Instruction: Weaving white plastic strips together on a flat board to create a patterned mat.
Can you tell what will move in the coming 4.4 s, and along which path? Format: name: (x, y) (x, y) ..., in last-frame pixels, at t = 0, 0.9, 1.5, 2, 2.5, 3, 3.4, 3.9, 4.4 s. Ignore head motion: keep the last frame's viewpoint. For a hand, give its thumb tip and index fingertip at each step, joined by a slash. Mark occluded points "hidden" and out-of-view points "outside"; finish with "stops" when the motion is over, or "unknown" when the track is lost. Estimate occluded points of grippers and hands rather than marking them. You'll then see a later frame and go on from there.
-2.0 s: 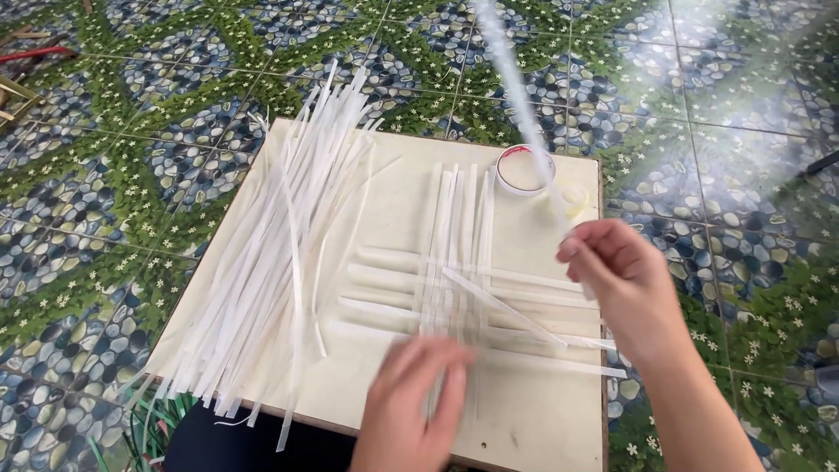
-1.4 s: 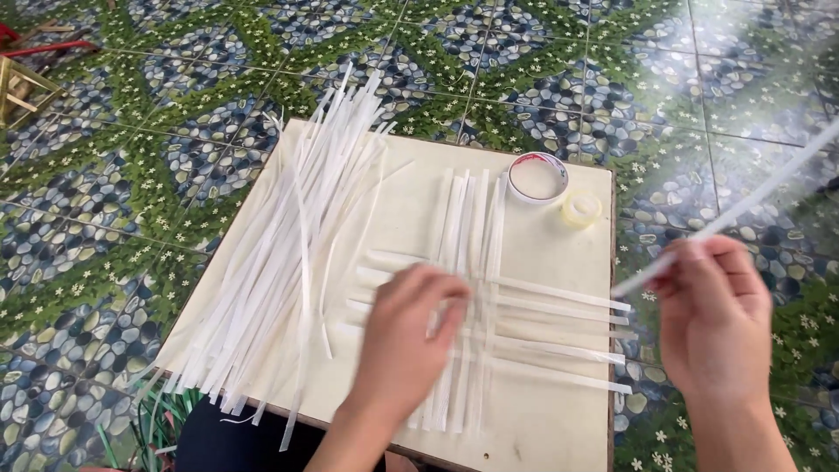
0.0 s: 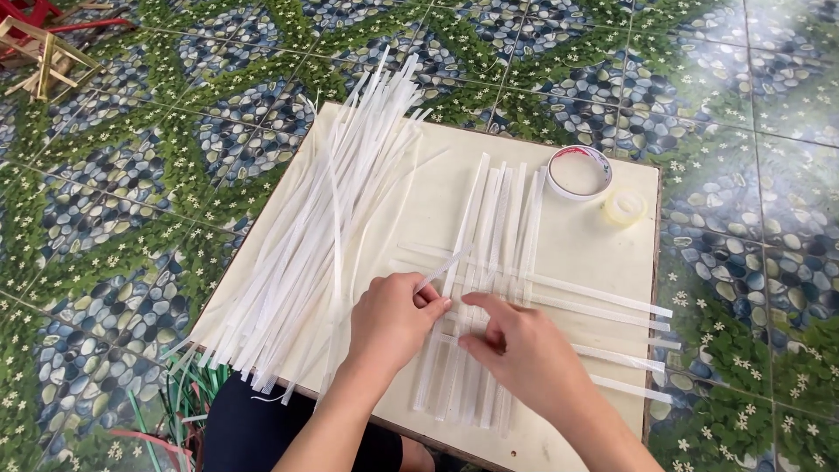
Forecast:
long white plastic strip: (452, 275) (449, 282) (453, 282) (433, 277) (435, 276) (404, 276) (440, 278) (457, 289) (461, 280)
short white plastic strip: (430, 278) (429, 281) (428, 283) (346, 354) (195, 420) stops
left hand: (444, 301)/(433, 315) (443, 308)/(432, 320) (440, 311)/(436, 323) (350, 359)/(347, 338) unknown
right hand: (468, 341)/(464, 308) (464, 344)/(459, 311) (468, 344)/(462, 311) (444, 373)/(449, 397) (457, 364)/(453, 365) (426, 384)/(421, 380) (445, 350)/(469, 283) (448, 348)/(466, 284) (499, 341)/(509, 285)

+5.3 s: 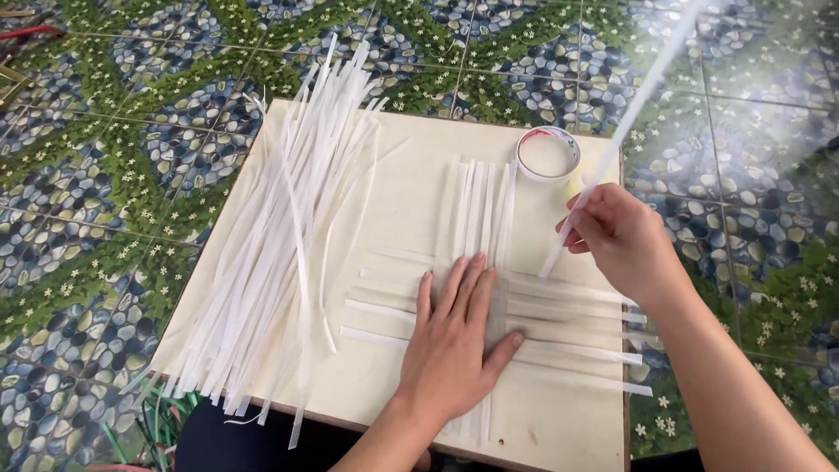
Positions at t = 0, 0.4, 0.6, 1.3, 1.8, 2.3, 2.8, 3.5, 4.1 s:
long white plastic strip: (619, 138) (668, 128) (636, 136) (574, 175) (566, 205) (588, 181) (555, 222) (561, 230) (558, 256)
left hand: (520, 336)/(492, 273) (520, 335)/(498, 279) (520, 335)/(499, 281) (499, 320)/(503, 303) (499, 323)/(503, 323) (507, 335)/(503, 327) (538, 361)/(505, 323) stops
right hand: (579, 218)/(575, 219) (599, 209)/(596, 214) (585, 226)/(578, 222) (568, 247)/(564, 232) (573, 250)/(566, 231) (569, 266)/(577, 272) (568, 280)/(556, 258) (569, 290)/(566, 281) (561, 327)/(561, 249)

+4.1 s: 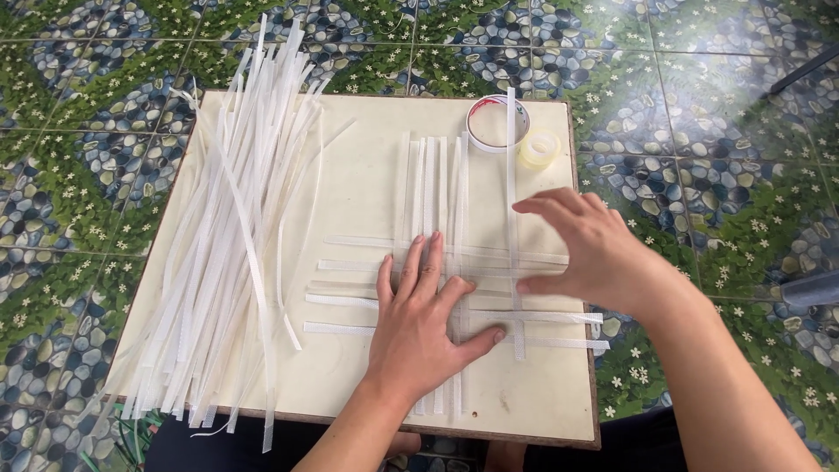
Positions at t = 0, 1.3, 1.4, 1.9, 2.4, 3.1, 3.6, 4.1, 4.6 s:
long white plastic strip: (514, 223) (488, 237) (488, 239) (483, 258) (478, 260) stops
left hand: (504, 331)/(468, 296) (457, 301)/(473, 288) (456, 302)/(471, 287) (453, 302)/(469, 288) (451, 302)/(468, 288) (449, 308)/(474, 276) (449, 307)/(470, 281) (450, 301)/(457, 253) (384, 347)/(384, 309)
right hand: (523, 294)/(516, 216) (479, 380)/(486, 232) (476, 375)/(483, 233) (478, 380)/(486, 236) (473, 387)/(482, 241) (468, 387)/(478, 239) (469, 387)/(478, 241) (471, 378)/(479, 232) (508, 339)/(523, 246)

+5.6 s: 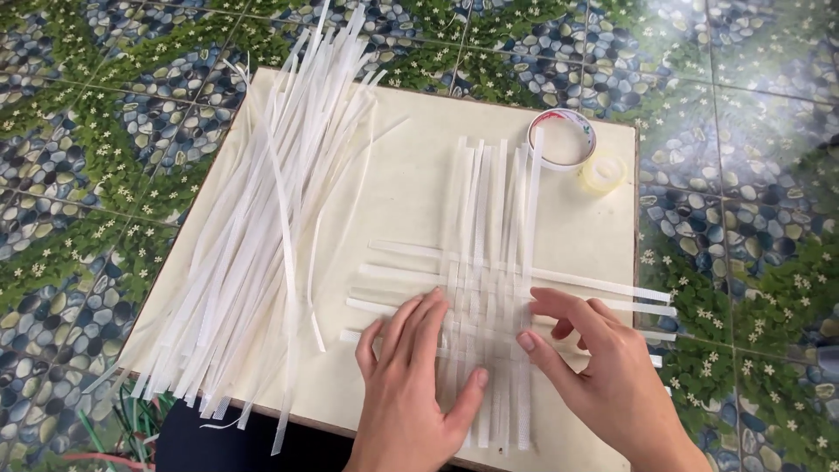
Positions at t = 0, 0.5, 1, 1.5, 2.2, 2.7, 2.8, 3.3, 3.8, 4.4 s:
long white plastic strip: (526, 282) (518, 351) stops
woven white strip lattice: (485, 308) (496, 341) (496, 341) (474, 333) (452, 342) (452, 341) (456, 335) (470, 338) (481, 340) (467, 360)
left hand: (481, 373)/(449, 307) outside (534, 336)/(529, 279) (519, 344)/(525, 291) (511, 343)/(516, 290) (511, 343)/(515, 289) (510, 344)/(515, 289) (507, 341)/(518, 286) outside/(445, 403) (426, 466)/(443, 437)
right hand: (530, 339)/(531, 307) outside (769, 351)/(667, 324) outside/(682, 282) (763, 420)/(618, 238) (822, 427)/(635, 259) outside/(668, 280) (535, 381)/(527, 319) (497, 386)/(479, 328) (406, 351)/(403, 290)

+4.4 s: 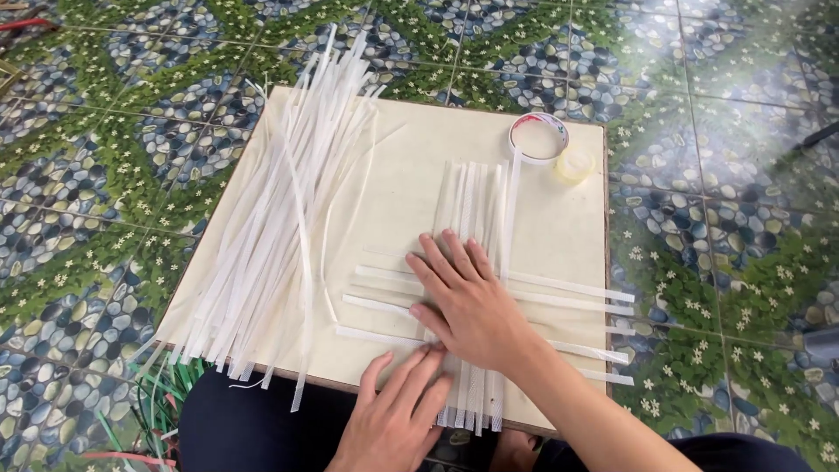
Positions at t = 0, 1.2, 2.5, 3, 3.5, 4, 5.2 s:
left hand: (434, 407)/(448, 378) (439, 414)/(450, 367) (499, 315)/(501, 269) (497, 314)/(501, 266) (481, 322)/(492, 265) (471, 293)/(473, 243) (418, 340)/(437, 249)
right hand: (414, 309)/(410, 258) (415, 305)/(407, 258) (778, 323)/(632, 275) (802, 326)/(651, 258) (508, 333)/(525, 272) (513, 328)/(513, 268) (517, 351)/(507, 249)

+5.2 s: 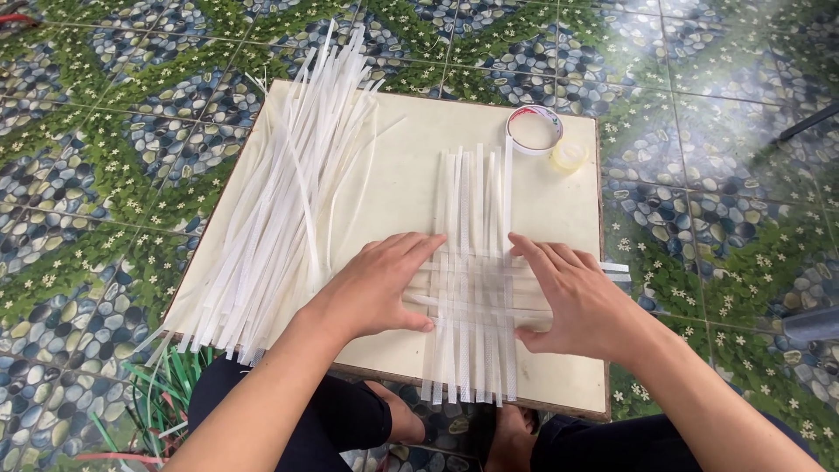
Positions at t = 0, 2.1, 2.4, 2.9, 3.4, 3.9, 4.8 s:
long white plastic strip: (507, 266) (501, 226) stops
woven white strip lattice: (471, 288) (462, 232) (464, 236) (465, 249) stops
left hand: (429, 329)/(445, 241) (431, 356)/(449, 341) (485, 289)/(465, 241) (490, 300)/(470, 247) stops
right hand: (524, 338)/(512, 239) (526, 255)/(529, 212) (525, 270)/(526, 220) (493, 278)/(512, 224) (484, 284)/(508, 225) (482, 284)/(507, 222) (483, 286)/(502, 227)

